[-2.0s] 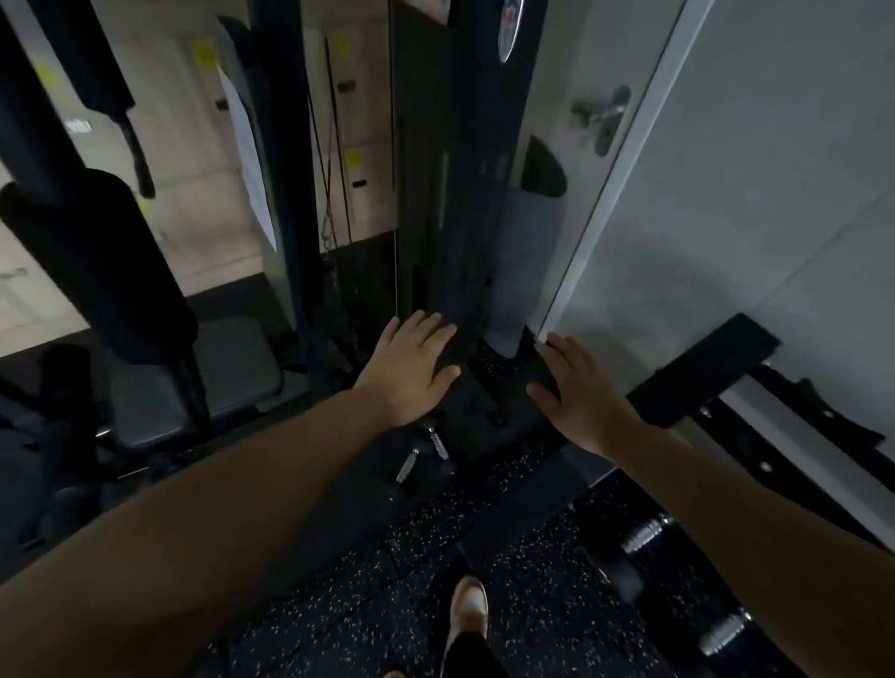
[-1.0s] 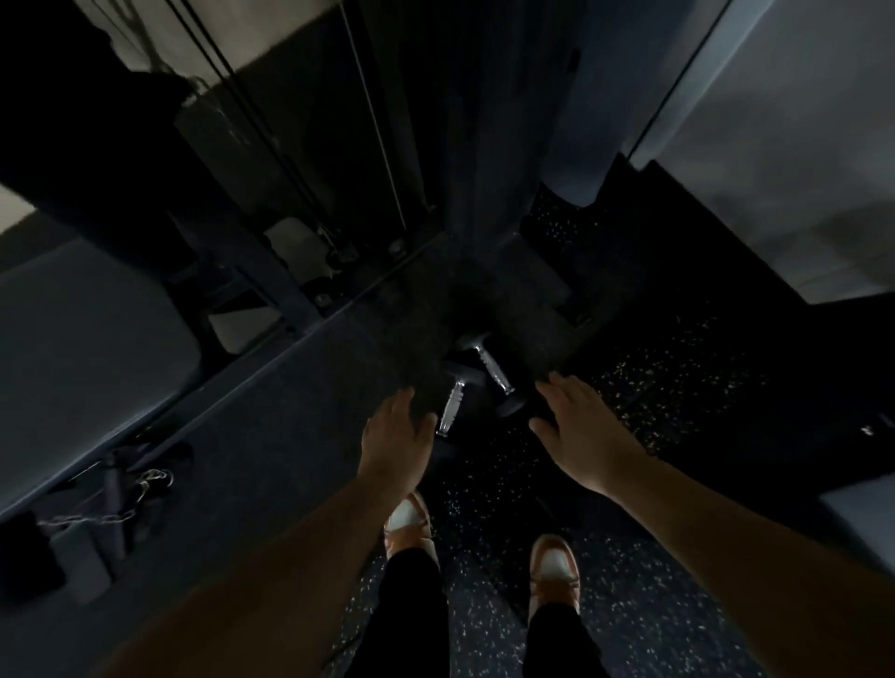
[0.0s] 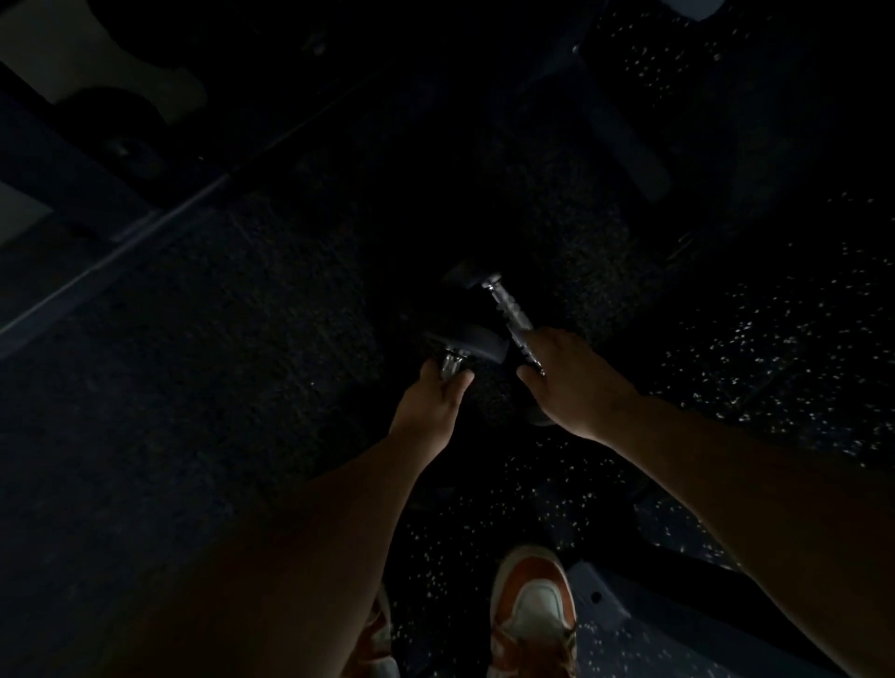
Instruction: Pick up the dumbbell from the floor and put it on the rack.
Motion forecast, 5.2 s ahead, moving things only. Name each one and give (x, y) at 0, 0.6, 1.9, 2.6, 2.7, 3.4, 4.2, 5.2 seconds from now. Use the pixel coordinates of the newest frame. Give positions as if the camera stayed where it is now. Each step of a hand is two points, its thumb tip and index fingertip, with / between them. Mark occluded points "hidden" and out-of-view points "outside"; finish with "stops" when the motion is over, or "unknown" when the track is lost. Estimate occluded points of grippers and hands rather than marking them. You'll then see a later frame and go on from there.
black dumbbell with chrome handle: (441, 396) (378, 404) (365, 426) hidden hidden hidden hidden hidden
black dumbbell with chrome handle: (520, 331) (520, 330) (551, 402) hidden hidden hidden hidden hidden
left hand: (465, 374)/(447, 377) (398, 361)/(387, 368) (397, 337)/(379, 356) unknown
right hand: (519, 373)/(525, 334) (472, 307)/(509, 304) (507, 346)/(531, 345) unknown

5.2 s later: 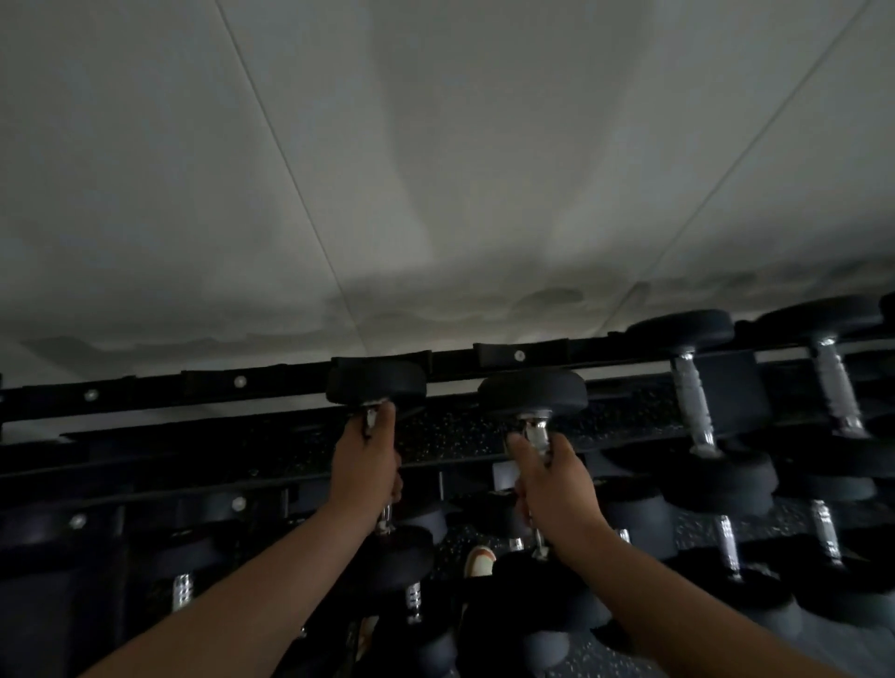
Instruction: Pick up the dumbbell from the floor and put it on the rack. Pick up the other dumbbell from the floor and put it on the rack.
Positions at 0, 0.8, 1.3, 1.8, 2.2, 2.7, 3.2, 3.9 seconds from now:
black dumbbell with chrome handle: (379, 468) (387, 422) (385, 423) (385, 423) (385, 424) (383, 426) (385, 427) hidden
black dumbbell with chrome handle: (540, 485) (539, 411) (537, 399) (540, 406) (542, 407) (541, 408) (545, 422) (658, 476)
left hand: (388, 401)/(394, 420) (395, 368)/(398, 390) (391, 372)/(389, 391) (394, 370)/(392, 391) (395, 367)/(388, 390) (395, 380)/(382, 389) (400, 382)/(379, 385) outside
right hand: (515, 433)/(522, 454) (515, 382)/(521, 402) (516, 371)/(522, 388) (517, 377)/(525, 394) (518, 376)/(524, 393) (516, 381)/(529, 389) (530, 388)/(543, 403) outside

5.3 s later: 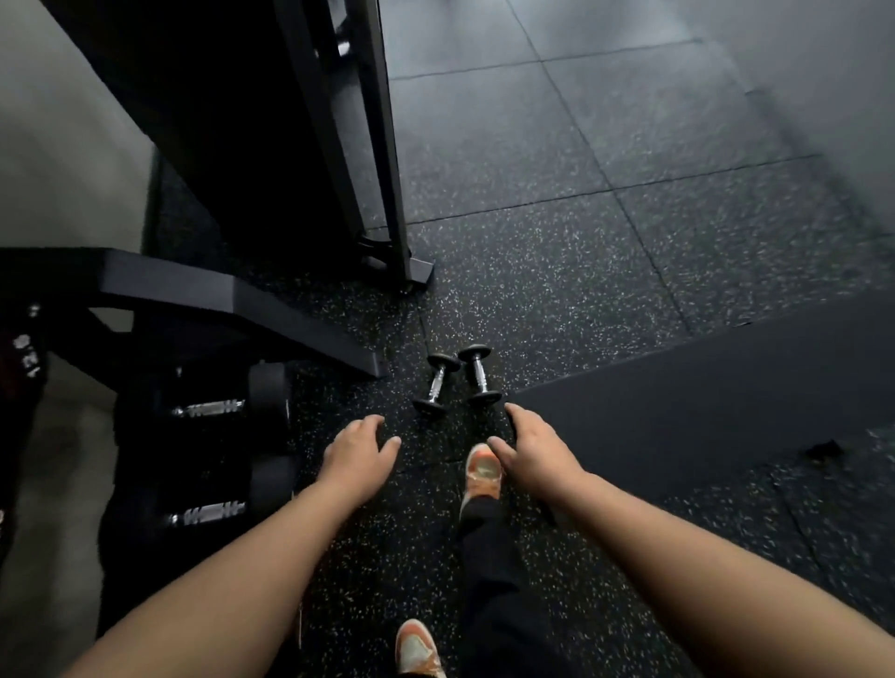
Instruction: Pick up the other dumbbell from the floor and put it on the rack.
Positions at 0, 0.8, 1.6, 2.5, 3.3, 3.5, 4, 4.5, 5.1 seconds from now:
small thin-headed black dumbbell: (436, 383) (436, 383) (438, 389) (463, 324) (551, 324) (573, 374) outside outside hidden
small thin-headed black dumbbell: (480, 376) (480, 376) (479, 376) (515, 334) (609, 405) (606, 493) outside outside hidden
left hand: (397, 435)/(380, 418) (440, 365)/(428, 360) (446, 376)/(439, 377) (478, 305)/(470, 315) (587, 308)/(574, 317) (619, 368)/(607, 372) outside outside unknown
right hand: (490, 436)/(509, 402) (472, 357)/(479, 359) (469, 363)/(477, 368) (512, 313)/(515, 322) (629, 375)/(620, 391) (647, 470)/(630, 483) outside outside unknown

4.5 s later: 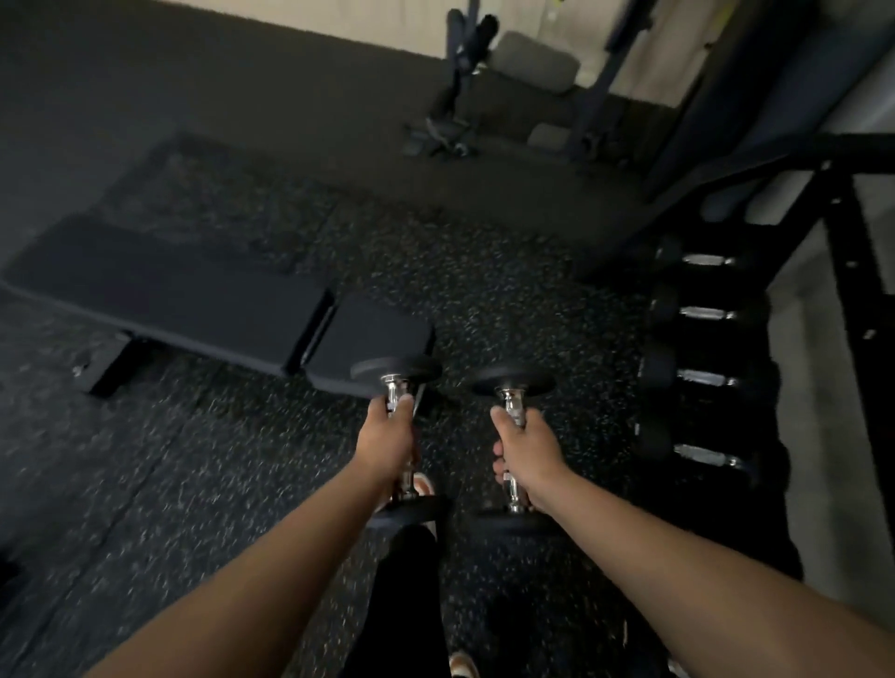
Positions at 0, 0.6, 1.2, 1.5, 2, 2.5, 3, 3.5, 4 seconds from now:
small thin-headed black dumbbell: (401, 440) (565, 204) (722, 109) (797, 107) (894, 154) outside (894, 187) outside outside
small thin-headed black dumbbell: (515, 450) (650, 234) (791, 141) (850, 142) outside outside outside outside outside
left hand: (408, 389)/(402, 401) (588, 169)/(579, 187) (747, 89)/(738, 101) (827, 97)/(818, 107) outside outside outside outside outside
right hand: (494, 406)/(499, 423) (647, 204)/(642, 218) (797, 119)/(790, 131) (872, 122)/(861, 134) outside outside outside outside outside

